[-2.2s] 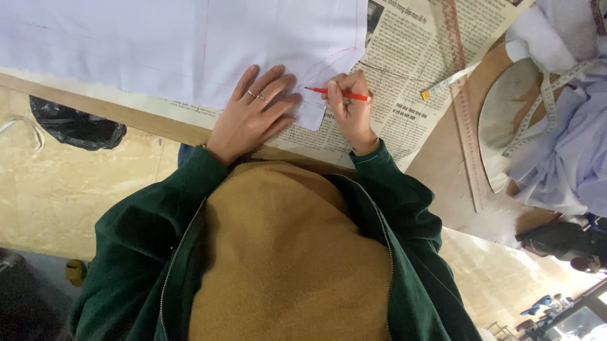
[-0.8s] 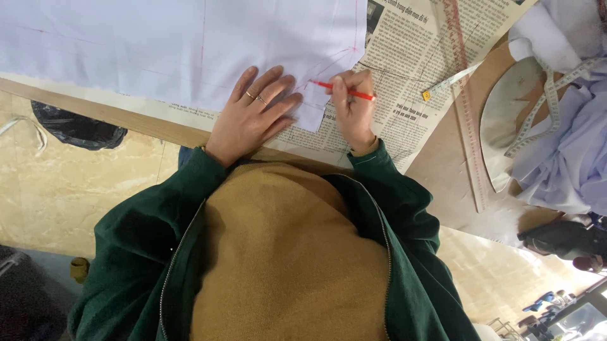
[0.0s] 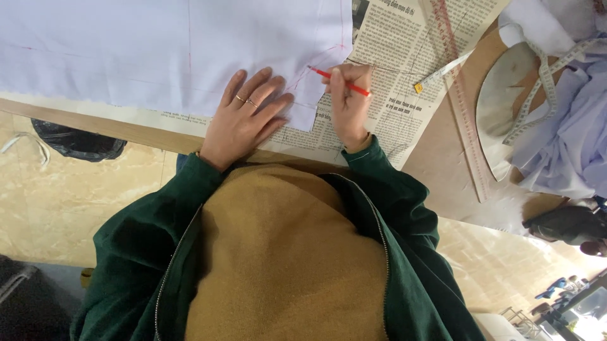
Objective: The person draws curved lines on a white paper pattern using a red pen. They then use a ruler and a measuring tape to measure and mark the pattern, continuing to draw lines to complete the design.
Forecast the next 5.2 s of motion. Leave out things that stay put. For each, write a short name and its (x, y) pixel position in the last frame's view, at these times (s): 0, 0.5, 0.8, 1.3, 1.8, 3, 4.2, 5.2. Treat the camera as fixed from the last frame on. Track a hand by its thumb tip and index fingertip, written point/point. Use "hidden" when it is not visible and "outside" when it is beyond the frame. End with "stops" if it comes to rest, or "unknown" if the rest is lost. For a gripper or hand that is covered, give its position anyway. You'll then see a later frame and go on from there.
red pen: (339, 81) (352, 73) (349, 75) (358, 74) (331, 92) (360, 74) (329, 91) (328, 90)
right hand: (338, 72)/(338, 76) (354, 64)/(352, 70) (350, 66)/(348, 74) (361, 66)/(357, 67) (322, 79)/(323, 87) (357, 62)/(353, 64) (319, 79)/(320, 90) (319, 77)/(321, 87)

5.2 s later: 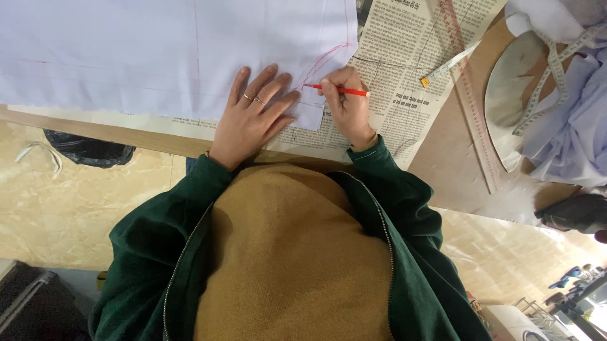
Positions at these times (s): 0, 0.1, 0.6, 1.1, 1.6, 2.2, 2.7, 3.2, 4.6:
red pen: (336, 90) (337, 89) (348, 79) (372, 72) (341, 90) (336, 96) (336, 96) (358, 103) (336, 103)
left hand: (295, 114)/(300, 93) (296, 114)/(301, 94) (297, 115)/(295, 95) (296, 115)/(296, 94) (297, 116)/(296, 95) (298, 117)/(295, 92) (299, 116)/(294, 93) (297, 117)/(294, 94) (284, 104)/(280, 100)
right hand: (326, 77)/(329, 87) (326, 77)/(328, 86) (340, 71)/(341, 73) (368, 60)/(364, 64) (334, 80)/(334, 84) (326, 87)/(328, 94) (325, 85)/(327, 91) (350, 92)/(347, 94) (327, 91)/(330, 97)

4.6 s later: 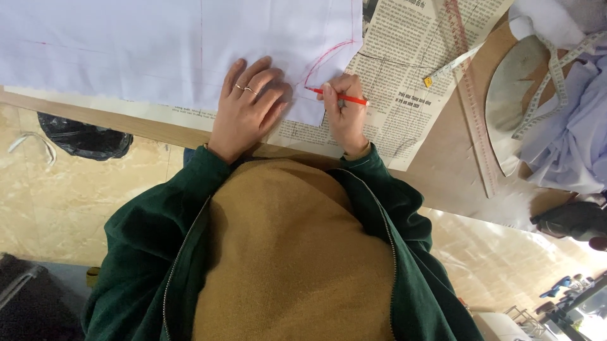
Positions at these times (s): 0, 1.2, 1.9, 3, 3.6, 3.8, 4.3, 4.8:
red pen: (338, 96) (379, 100) (410, 105) stops
left hand: (286, 97)/(282, 92) (298, 86)/(299, 82) (300, 111)/(299, 95) (295, 126)/(298, 109) (339, 88)/(349, 33) (338, 88)/(349, 29) (337, 98)/(369, 52) (349, 95)/(364, 32)
right hand: (329, 85)/(331, 91) (367, 94)/(380, 102) (347, 82)/(339, 65) (315, 115)/(314, 102) (316, 101)/(343, 53) (316, 99)/(343, 56) (440, 78)/(443, 50) (453, 58)/(453, 59)

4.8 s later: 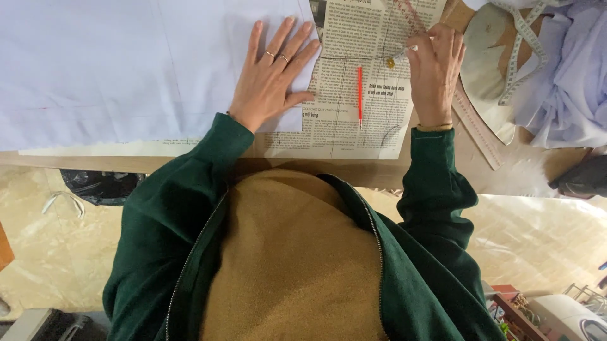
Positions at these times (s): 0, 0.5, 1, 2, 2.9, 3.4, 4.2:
white measuring tape: (522, 27) (483, 64) (364, 127) (348, 126) (350, 127) (346, 127) (341, 126)
left hand: (320, 98)/(319, 39) (283, 105)/(269, 53) (225, 115)/(224, 97) (306, 56)/(299, 57) (304, 53)/(300, 51) stops
right hand: (413, 43)/(413, 44) (417, 98)/(414, 98) (284, 136)/(287, 136) (284, 76)/(283, 78) (289, 73)/(289, 75) (282, 81)/(286, 83) (286, 93)/(283, 99)

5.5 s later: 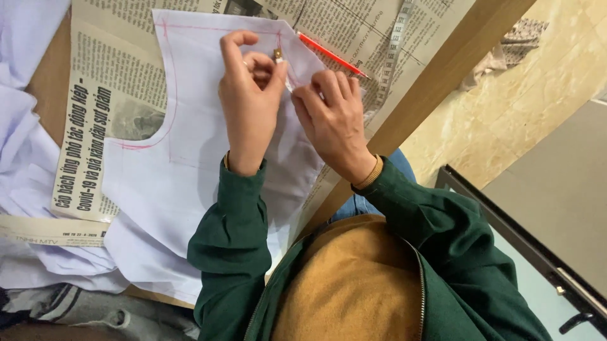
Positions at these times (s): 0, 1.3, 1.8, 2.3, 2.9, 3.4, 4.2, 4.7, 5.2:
white measuring tape: (390, 59) (397, 58) (399, 63) (399, 62) (399, 63) (402, 64) (403, 68) stops
left hand: (282, 64)/(257, 46) (277, 52)/(275, 45) (279, 53)/(277, 42) (279, 53)/(275, 43) (297, 91)/(304, 86) (285, 74)/(290, 101) stops
right hand: (294, 90)/(302, 96) (297, 80)/(305, 91) (314, 88)/(322, 98) (312, 89)/(317, 102) (315, 87)/(320, 107) (313, 92)/(316, 102) (344, 111)/(339, 112) (339, 116)/(334, 116) (340, 114)/(335, 116)

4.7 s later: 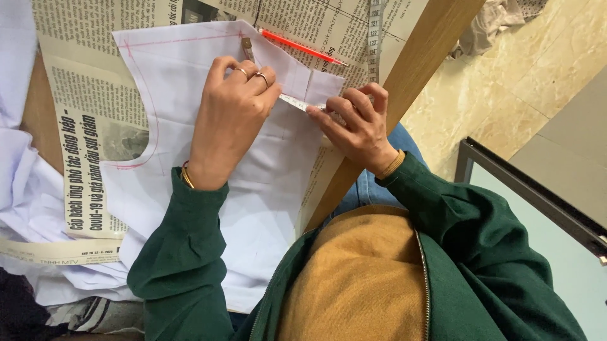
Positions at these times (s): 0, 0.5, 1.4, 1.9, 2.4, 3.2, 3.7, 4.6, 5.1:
white measuring tape: (374, 47) (372, 48) (392, 3) outside outside outside stops
clear ruler with red markings: hidden hidden hidden outside outside outside outside (359, 29) (357, 31)
left hand: (253, 73)/(262, 100) (256, 72)/(264, 100) (285, 134)/(280, 145) (369, 57)/(373, 66) outside/(428, 1) (420, 13)/(410, 17) (300, 92)/(266, 98) (249, 42)/(190, 41) (246, 44)/(190, 42)
right hand: (318, 108)/(311, 109) (319, 106)/(313, 109) (337, 88)/(328, 90) outside unknown

